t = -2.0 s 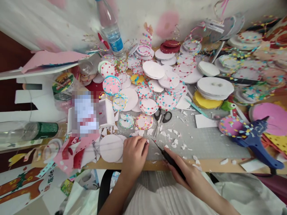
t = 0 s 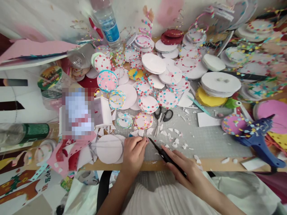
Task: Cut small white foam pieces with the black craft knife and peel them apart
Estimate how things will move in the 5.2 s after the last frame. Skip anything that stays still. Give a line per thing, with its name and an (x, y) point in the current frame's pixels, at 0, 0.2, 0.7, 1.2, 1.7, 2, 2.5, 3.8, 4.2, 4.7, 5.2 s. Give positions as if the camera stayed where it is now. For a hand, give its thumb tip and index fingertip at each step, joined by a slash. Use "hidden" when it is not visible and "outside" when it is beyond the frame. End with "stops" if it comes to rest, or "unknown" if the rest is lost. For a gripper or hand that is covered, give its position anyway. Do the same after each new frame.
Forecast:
black craft knife: (169, 159) (169, 159) (170, 158) (169, 158) (168, 157) (167, 158) (166, 158) (192, 139) (200, 142) stops
small white foam piece: (147, 140) (147, 140) (147, 140) (147, 140) (147, 140) (148, 141) (146, 142) (148, 142) (164, 159) (166, 161) (167, 157)
left hand: (145, 142)/(148, 139) (145, 142)/(148, 139) (145, 142)/(148, 139) (145, 142)/(148, 139) (145, 142)/(149, 139) (144, 142)/(149, 140) (144, 142)/(149, 140) (146, 144)/(148, 142) (160, 161)/(167, 159) (160, 165)/(171, 163) (160, 166)/(173, 164)
right hand: (170, 163)/(161, 145) (171, 162)/(161, 144) (171, 161)/(162, 144) (170, 161)/(160, 145) (169, 161)/(159, 144) (168, 162)/(159, 145) (168, 163)/(160, 146) (193, 145)/(192, 130) (174, 162)/(180, 174) (169, 164)/(173, 176) (167, 160)/(180, 171)

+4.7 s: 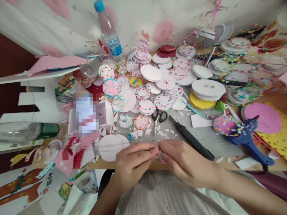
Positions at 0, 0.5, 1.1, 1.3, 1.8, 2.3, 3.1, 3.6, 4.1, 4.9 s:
small white foam piece: (158, 151) (160, 149) (158, 149) (157, 148) (155, 147) (156, 149) (156, 147) stops
left hand: (154, 155)/(162, 151) (155, 157)/(163, 151) (158, 153)/(158, 148) (156, 150)/(157, 148) (153, 151)/(157, 150) (156, 153)/(157, 148) (155, 149)/(156, 146) (156, 149)/(156, 147) (160, 151)/(158, 145) (156, 147)/(157, 144)
right hand: (161, 154)/(165, 164) (160, 152)/(170, 160) (161, 152)/(171, 162) (161, 151)/(169, 162) (156, 150)/(163, 161) (158, 152)/(163, 162) (161, 148)/(161, 155) (162, 153)/(163, 159) (159, 147)/(164, 158) (160, 148)/(154, 148)

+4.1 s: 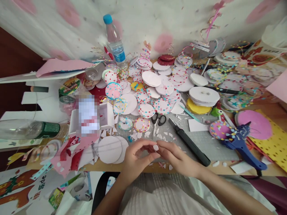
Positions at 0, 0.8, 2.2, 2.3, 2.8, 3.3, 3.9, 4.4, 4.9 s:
black craft knife: (189, 142) (189, 142) (189, 142) (189, 142) (201, 153) (199, 168) (216, 157) (162, 152) (161, 150)
left hand: (159, 152)/(157, 146) (155, 148)/(156, 146) (139, 146)/(135, 157) (132, 151)/(128, 163) (139, 179)/(135, 191) (138, 185)/(134, 197) (150, 182)/(144, 192) (134, 182)/(131, 194) (129, 176)/(127, 189)
right hand: (158, 148)/(163, 159) (159, 149)/(154, 149) (160, 155)/(159, 139) (158, 157)/(156, 141) (197, 155)/(193, 150) (198, 163)/(190, 159) (213, 166)/(210, 152) (163, 155)/(161, 141) (164, 155)/(160, 143)

